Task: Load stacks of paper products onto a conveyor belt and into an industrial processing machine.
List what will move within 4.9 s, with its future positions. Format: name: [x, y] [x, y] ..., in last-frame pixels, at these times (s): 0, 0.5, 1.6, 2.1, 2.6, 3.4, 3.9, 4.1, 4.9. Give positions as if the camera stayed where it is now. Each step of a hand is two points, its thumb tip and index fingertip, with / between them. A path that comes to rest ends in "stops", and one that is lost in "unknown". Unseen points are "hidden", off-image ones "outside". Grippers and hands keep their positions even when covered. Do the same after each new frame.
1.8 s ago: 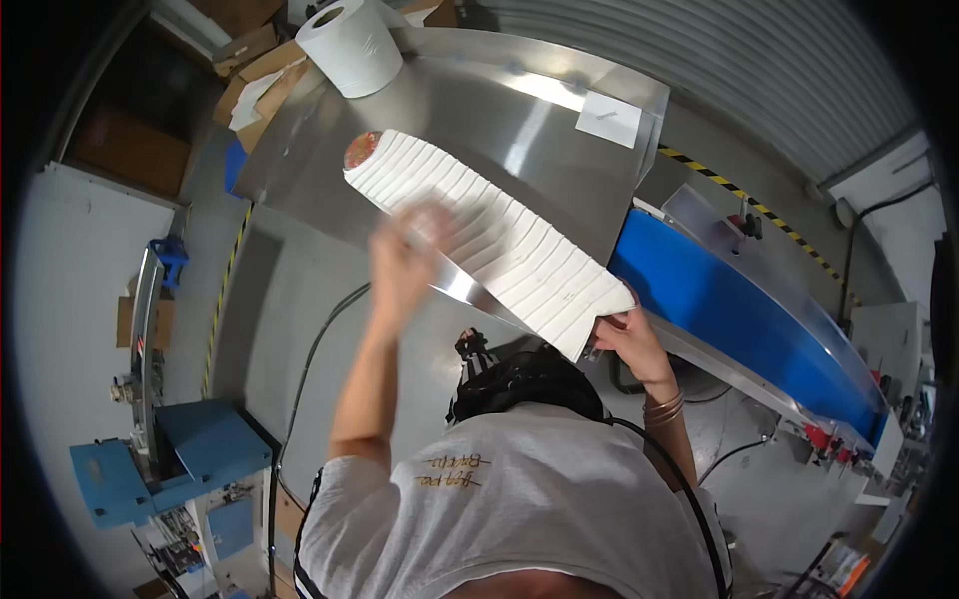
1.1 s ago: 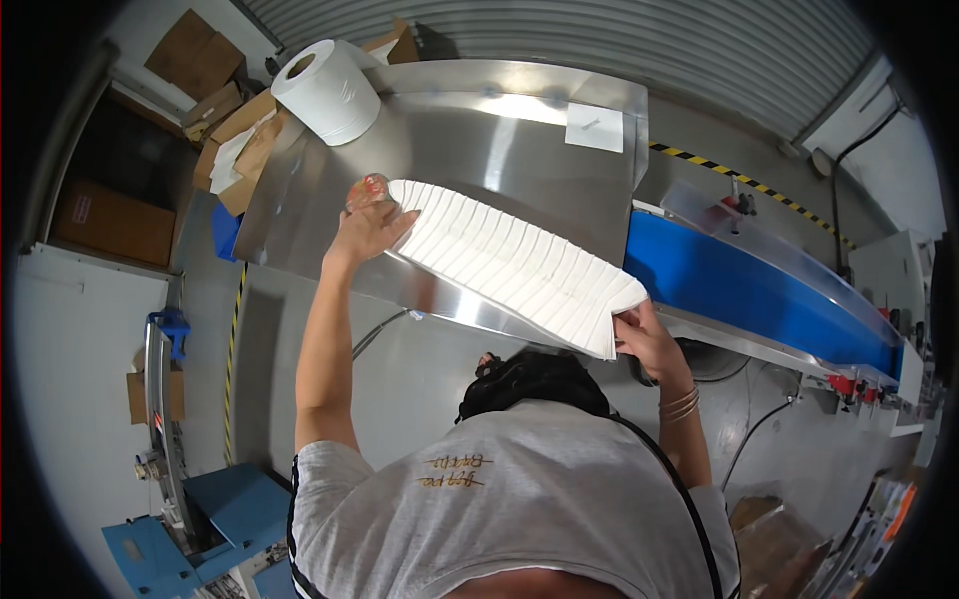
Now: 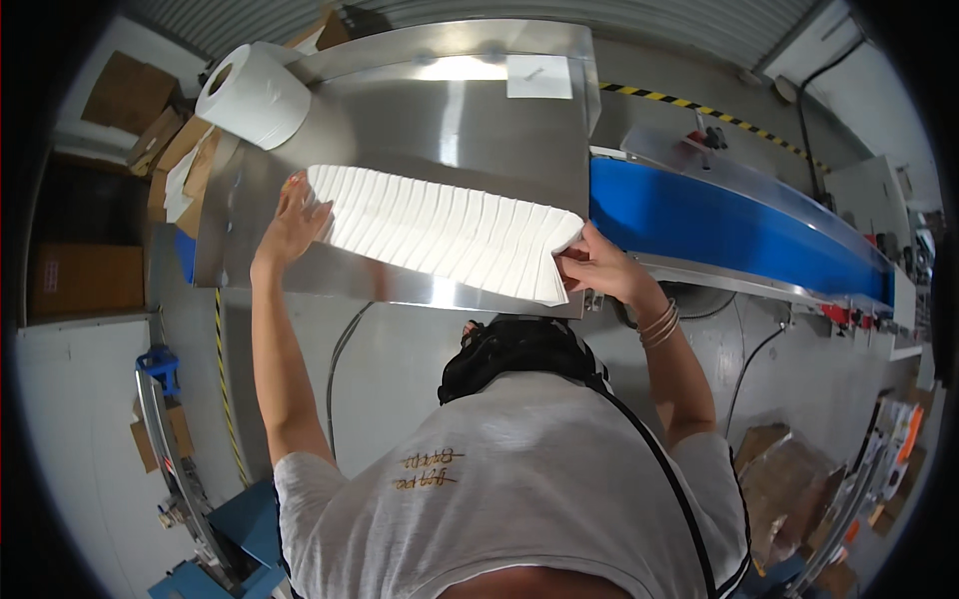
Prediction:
long row of folded white napkins: [442, 232] [442, 231] [449, 234] [442, 229] [413, 221] stops
white napkin stack: hidden hidden [657, 260] [657, 275] [698, 222] [863, 277] [863, 277] [863, 277] hidden
white napkin stack: hidden hidden hidden hidden hidden [674, 216] [769, 241] stops
white napkin stack: hidden hidden hidden hidden hidden hidden [574, 256] [596, 247] [783, 240]
left hand: [328, 208]/[304, 180] [557, 294]/[543, 242] [536, 296]/[559, 268] [555, 289]/[554, 272] [535, 278]/[543, 254] [521, 275]/[525, 249] [523, 278]/[535, 260] [507, 266]/[513, 243] [509, 269]/[501, 243]
right hand: [559, 254]/[561, 220] [575, 266]/[569, 217] [587, 269]/[583, 230] [587, 275]/[577, 253] [694, 211]/[707, 211] [685, 202]/[690, 205] [574, 267]/[565, 227] [594, 232]/[593, 217] [581, 238]/[581, 224]

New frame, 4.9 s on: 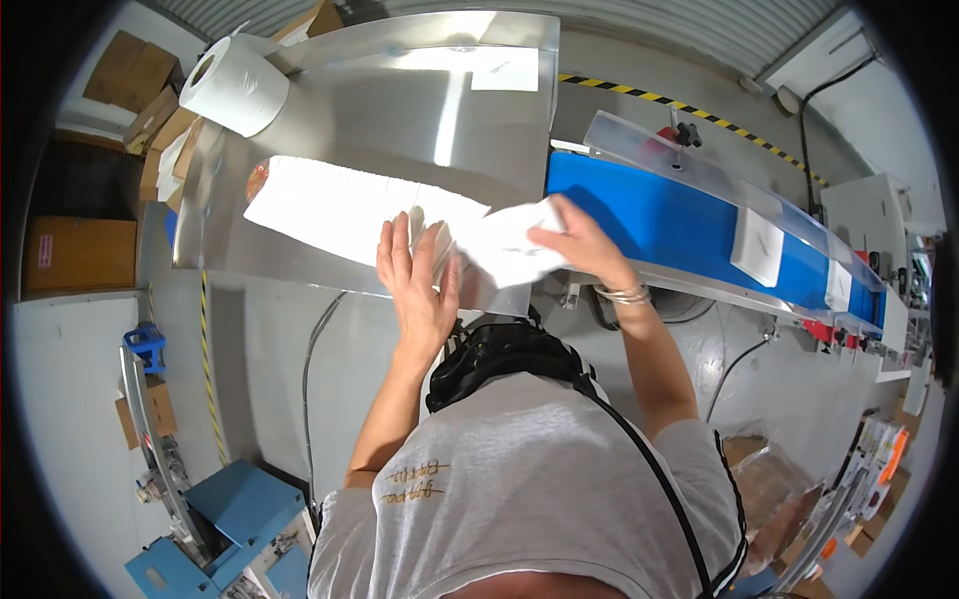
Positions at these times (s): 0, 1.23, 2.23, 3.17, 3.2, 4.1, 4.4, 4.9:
white napkin stack: [517, 244] [776, 260] [776, 260] hidden hidden hidden hidden hidden
white napkin stack: hidden [646, 212] [865, 300] [865, 300] [865, 300] hidden hidden hidden
white napkin stack: hidden hidden [455, 227] [708, 232] stops
white napkin stack: hidden hidden hidden [361, 208] [363, 207] [690, 239] stops
white napkin stack: hidden hidden hidden hidden hidden [319, 224] [560, 201] [808, 279]
left hand: [454, 260]/[447, 234] [434, 254]/[439, 233] [422, 249]/[432, 228] [418, 245]/[423, 225] [419, 243]/[423, 222] [407, 239]/[405, 218] [387, 234]/[388, 211] [391, 239]/[398, 221]
right hand: [536, 232]/[538, 217] [667, 201]/[700, 193] [549, 218]/[554, 180] [479, 235]/[474, 201] [471, 233]/[464, 201] [456, 233]/[451, 198] [603, 193]/[611, 198] [457, 222]/[454, 189]

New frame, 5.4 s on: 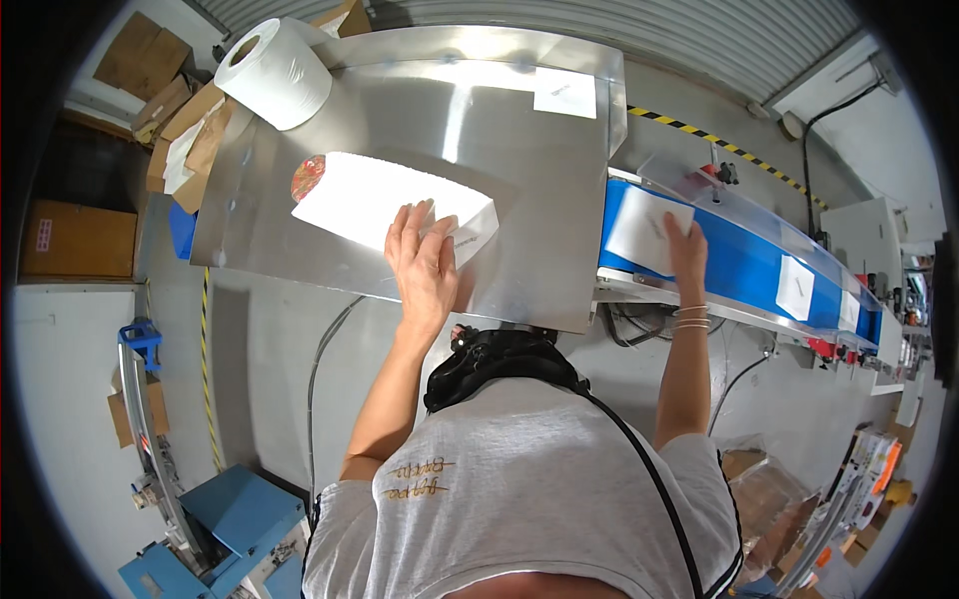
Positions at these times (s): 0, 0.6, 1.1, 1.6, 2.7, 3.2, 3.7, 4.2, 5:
white napkin stack: [647, 229] [816, 293] [816, 293] [816, 293] hidden hidden hidden hidden hidden
white napkin stack: hidden [519, 241] [843, 307] [843, 307] [843, 307] [843, 307] [843, 307] hidden hidden
white napkin stack: hidden hidden [478, 224] [553, 227] [772, 271] [772, 271] [772, 271] [772, 271] hidden
white napkin stack: hidden hidden hidden hidden [338, 210] [644, 230] [781, 247] stops
white napkin stack: hidden hidden hidden hidden hidden hidden [372, 219] [642, 218] [787, 240]
left hand: [445, 243]/[453, 222] [446, 240]/[446, 213] [434, 242]/[444, 222] [423, 235]/[421, 207] [427, 234]/[427, 214] [409, 229]/[415, 208] [405, 222]/[401, 199] [395, 223]/[399, 205] [383, 220]/[386, 198]
right hand: [655, 227]/[670, 217] [524, 232]/[527, 213] [630, 214]/[653, 195] [589, 215]/[583, 208] [473, 231]/[473, 198] [668, 223]/[696, 216] [466, 229]/[472, 207] [659, 215]/[686, 214] [616, 211]/[622, 212]

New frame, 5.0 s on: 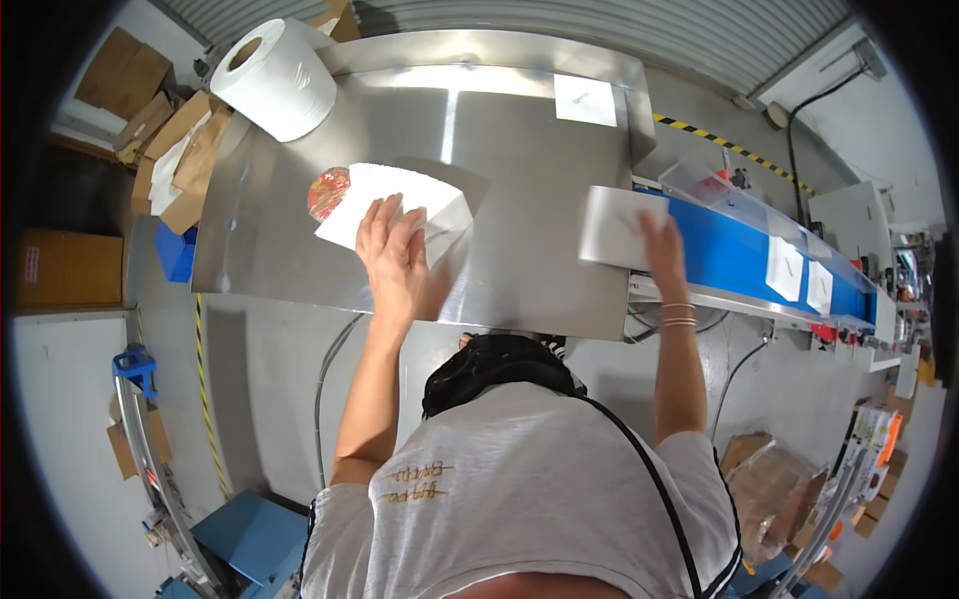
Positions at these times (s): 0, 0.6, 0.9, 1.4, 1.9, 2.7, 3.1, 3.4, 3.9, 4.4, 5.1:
long row of folded white napkins: [396, 210] [396, 210] [396, 210] [396, 210] [396, 210] [396, 210] [396, 210] [396, 210] [377, 193] [466, 231] [532, 262]
white napkin stack: [622, 228] [761, 250] [761, 250] [761, 250] [761, 250] [761, 250] hidden hidden hidden hidden hidden
white napkin stack: hidden [459, 216] [566, 216] [812, 267] [812, 267] [812, 267] [812, 267] [812, 267] [812, 267] hidden hidden
white napkin stack: hidden hidden hidden [408, 201] [554, 222] [772, 243] stops
white napkin stack: hidden hidden hidden hidden hidden [445, 199] [628, 217] [840, 280] stops
white napkin stack: hidden hidden hidden hidden hidden hidden hidden hidden [416, 212] [623, 232] [859, 303]
left hand: [409, 241]/[412, 218] [423, 242]/[421, 217] [396, 234]/[397, 209] [400, 235]/[407, 219] [386, 228]/[388, 207] [402, 227]/[388, 200] [376, 223]/[373, 198] [377, 226]/[380, 206] [389, 223]/[371, 197] [443, 253]/[434, 233] [518, 289]/[527, 266]
right hand: [630, 216]/[633, 216] [462, 238]/[452, 202] [583, 210]/[584, 208] [530, 226]/[528, 188] [589, 219]/[580, 210] [440, 230]/[436, 203] [661, 230]/[657, 211] [622, 203]/[641, 182] [427, 216]/[415, 192] [645, 216]/[648, 218] [592, 264]/[593, 238]

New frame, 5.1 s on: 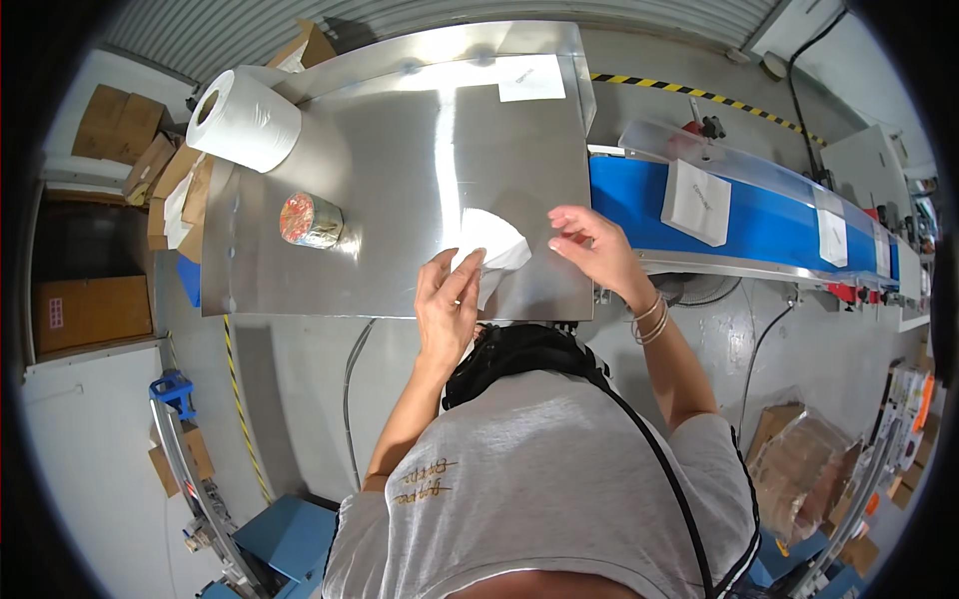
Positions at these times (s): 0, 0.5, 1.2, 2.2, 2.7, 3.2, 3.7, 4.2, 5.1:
white napkin stack: hidden [507, 259] [857, 266] [857, 266] [857, 266] hidden hidden hidden hidden
white napkin stack: hidden hidden [552, 257] [803, 252] [803, 252] [803, 252] hidden hidden hidden
left hand: [475, 277]/[479, 254] [485, 275]/[467, 245] [501, 265]/[506, 244] [571, 271]/[577, 266] [588, 255]/[591, 251] [584, 303]/[595, 285] [589, 563]/[598, 565] outside outside
right hand: [555, 244]/[555, 216] [521, 266]/[519, 238] [582, 268]/[586, 204] [707, 310]/[715, 314] [524, 414]/[521, 418] [502, 455]/[504, 452] [436, 512]/[436, 508] [485, 571]/[483, 568] outside

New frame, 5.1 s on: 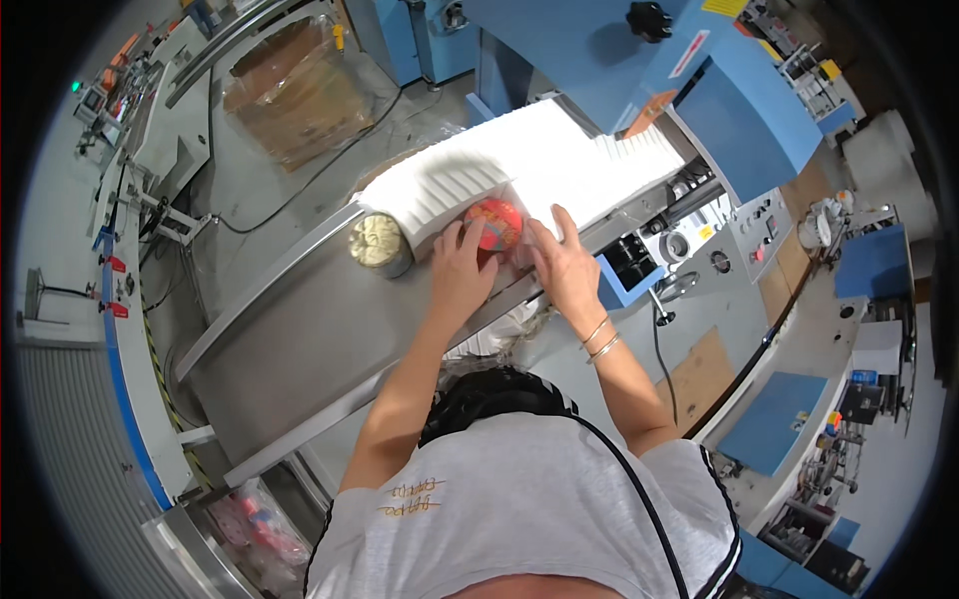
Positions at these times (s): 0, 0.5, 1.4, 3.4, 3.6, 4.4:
left hand: [495, 261]/[479, 221] [511, 273]/[486, 227] [175, 574]/[162, 590] unknown
right hand: [538, 253]/[534, 223] [538, 259]/[531, 223] [422, 316]/[424, 301] stops

